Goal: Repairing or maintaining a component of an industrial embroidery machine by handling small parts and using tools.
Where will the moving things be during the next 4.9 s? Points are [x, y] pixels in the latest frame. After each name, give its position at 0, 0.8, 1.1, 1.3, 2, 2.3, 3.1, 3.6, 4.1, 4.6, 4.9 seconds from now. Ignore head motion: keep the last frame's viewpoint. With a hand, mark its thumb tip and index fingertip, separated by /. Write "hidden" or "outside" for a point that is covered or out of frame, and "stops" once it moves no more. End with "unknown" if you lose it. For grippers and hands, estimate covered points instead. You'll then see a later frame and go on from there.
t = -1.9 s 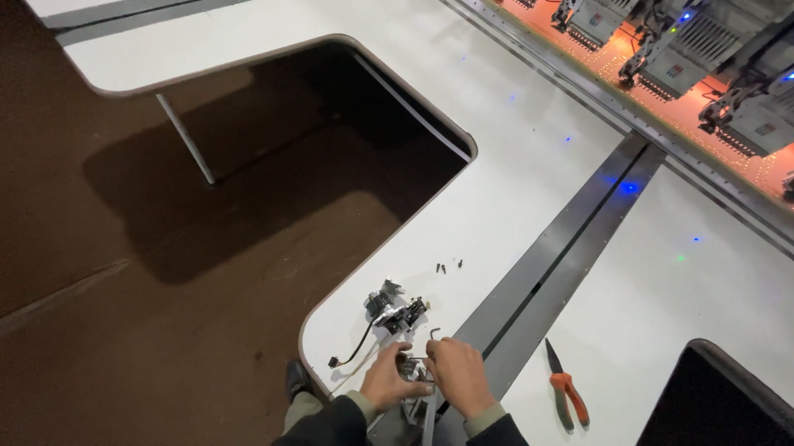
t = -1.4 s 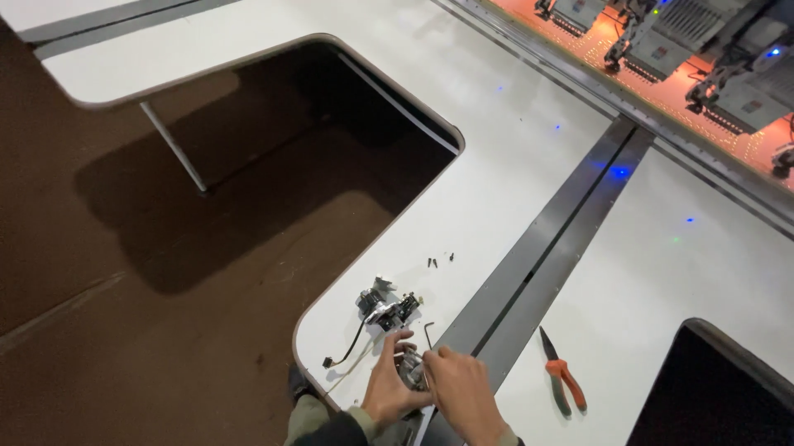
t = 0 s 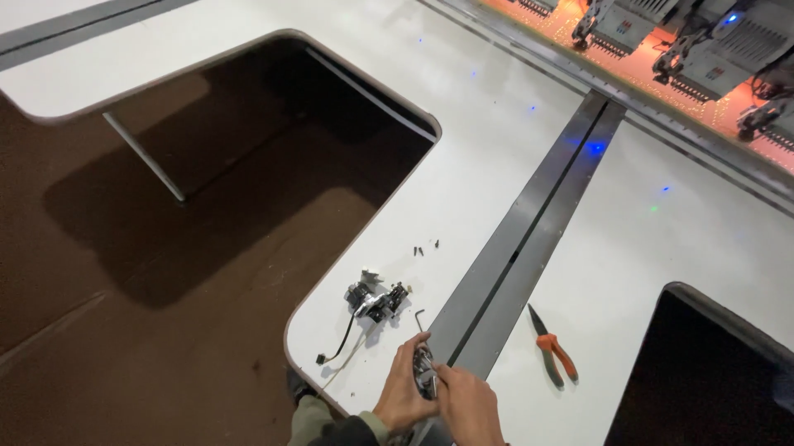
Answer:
gray metal bracket assembly with lever: [424, 370] [421, 375] [425, 379] [434, 383] [410, 394] [424, 372] [403, 336] [389, 328] [391, 321] [390, 311] [392, 312]
dark-handled screwdriver: [432, 364] [436, 372] [472, 364] [471, 353] [481, 367] stops
left hand: [448, 396]/[429, 337] [440, 386]/[424, 347] [449, 392]/[424, 340] [453, 397]/[435, 353] [427, 352]/[408, 358] [401, 345]/[413, 343] [363, 335]/[375, 324] [356, 332]/[365, 314] [371, 342]/[376, 317] [375, 329]/[379, 312] [376, 326]/[378, 315]
right hand: [444, 382]/[432, 367] [441, 379]/[428, 368] [472, 367]/[470, 355] [472, 362]/[473, 347] [402, 403]/[410, 388] [451, 367]/[447, 367] [413, 378]/[425, 352] [391, 341]/[410, 339] [388, 333]/[401, 329] [386, 320]/[405, 315] [385, 327]/[411, 322]

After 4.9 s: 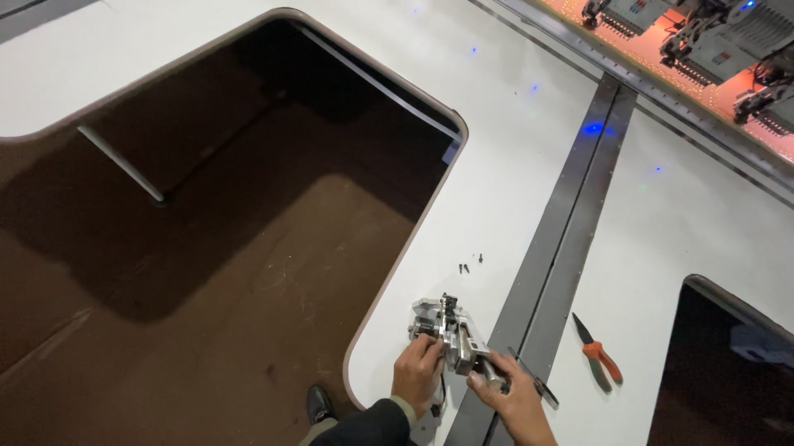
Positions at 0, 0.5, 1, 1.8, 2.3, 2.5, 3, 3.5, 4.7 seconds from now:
gray metal bracket assembly with lever: [465, 347] [464, 346] [467, 349] [465, 345] [453, 344] [455, 348] [433, 302] stops
black and silver motor mechanism with cable: [437, 322] [441, 319] [447, 318] [445, 315] [446, 317] [451, 320] [459, 346] [468, 352] [447, 359]
left hand: [439, 355]/[442, 345] [442, 348]/[441, 342] [442, 348]/[454, 331] [445, 350]/[453, 326] [438, 350]/[441, 323] [442, 357]/[446, 327] [438, 332]/[431, 317] [443, 331]/[441, 325] [430, 321]/[432, 300]
right hand: [468, 369]/[481, 353] [471, 365]/[480, 351] [469, 367]/[485, 339] [467, 360]/[484, 334] [448, 357]/[470, 343] [456, 362]/[467, 347] [509, 366]/[496, 361] [502, 349]/[486, 345] [492, 287]/[492, 278]

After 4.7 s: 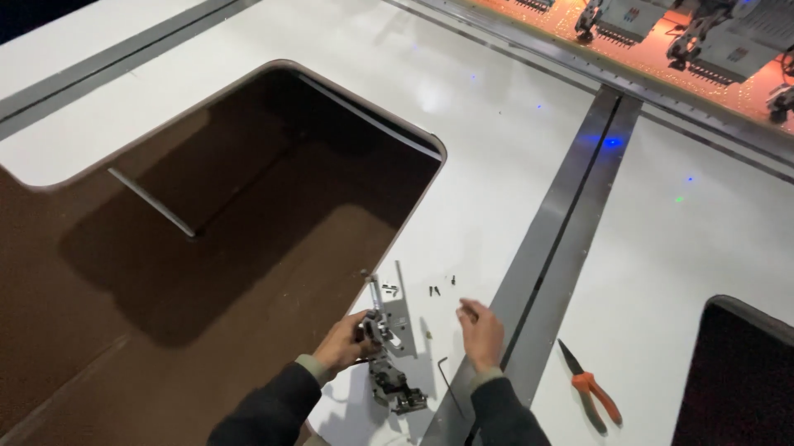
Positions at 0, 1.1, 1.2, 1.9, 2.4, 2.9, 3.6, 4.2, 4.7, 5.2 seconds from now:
gray metal bracket assembly with lever: [383, 325] [396, 314] [398, 322] [397, 316] stops
black and silver motor mechanism with cable: [396, 388] [387, 377] [387, 381] [383, 371] [381, 369] [381, 369] [381, 367] [384, 368] [398, 376] [396, 377]
L-shaped hex key: [449, 385] [449, 385] [449, 385] [449, 385] [449, 385] [449, 385] [449, 385] [441, 372] [436, 365] [426, 373]
small black screw: [453, 280] [401, 367] [395, 368] hidden hidden hidden hidden hidden hidden hidden
left hand: [379, 347]/[382, 324] [383, 338]/[390, 310] [385, 340]/[388, 304] [382, 336]/[391, 311] stops
right hand: [458, 310]/[460, 301] [402, 373]/[404, 369] [396, 374]/[401, 362] [390, 361]/[393, 351] [385, 352]/[391, 344] [386, 354]/[397, 343] [382, 346]/[393, 350] [394, 352]/[402, 360] [446, 386]/[450, 382] [443, 370]/[454, 360]

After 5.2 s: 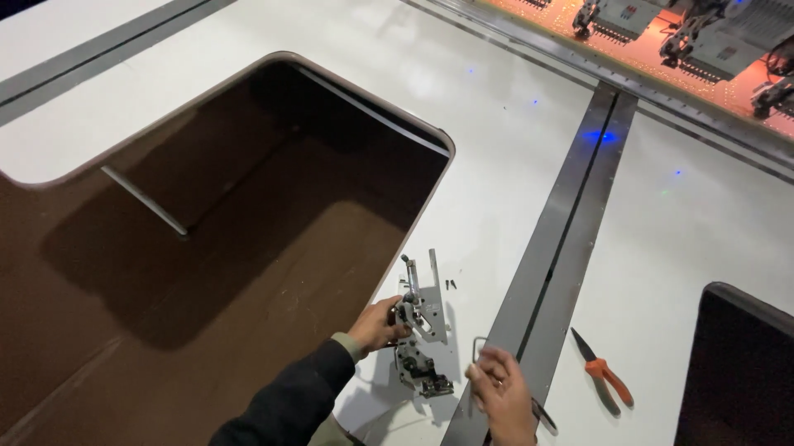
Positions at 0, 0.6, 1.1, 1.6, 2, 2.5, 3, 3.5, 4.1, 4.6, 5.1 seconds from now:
black and silver motor mechanism with cable: [423, 373] [413, 362] stops
L-shaped hex key: [473, 369] [429, 343] [430, 335] [430, 338] [429, 340] [425, 337] [419, 341] stops
left hand: [410, 331]/[412, 308] [405, 324]/[398, 295] [404, 325]/[402, 298] [404, 327]/[406, 308] [405, 328]/[408, 307] [406, 326]/[396, 291] [407, 326]/[403, 299] [406, 326]/[408, 304] [408, 328]/[409, 304] [408, 327]/[407, 300] [406, 327]/[407, 309]
right hand: [473, 365]/[481, 355] [428, 347]/[427, 334] [425, 343]/[422, 331] [424, 347]/[419, 333] [422, 343]/[418, 333] [415, 343]/[422, 337] [410, 342]/[414, 333] [401, 336]/[418, 340] [416, 345]/[418, 333] [421, 341]/[421, 331] [417, 334]/[427, 344]

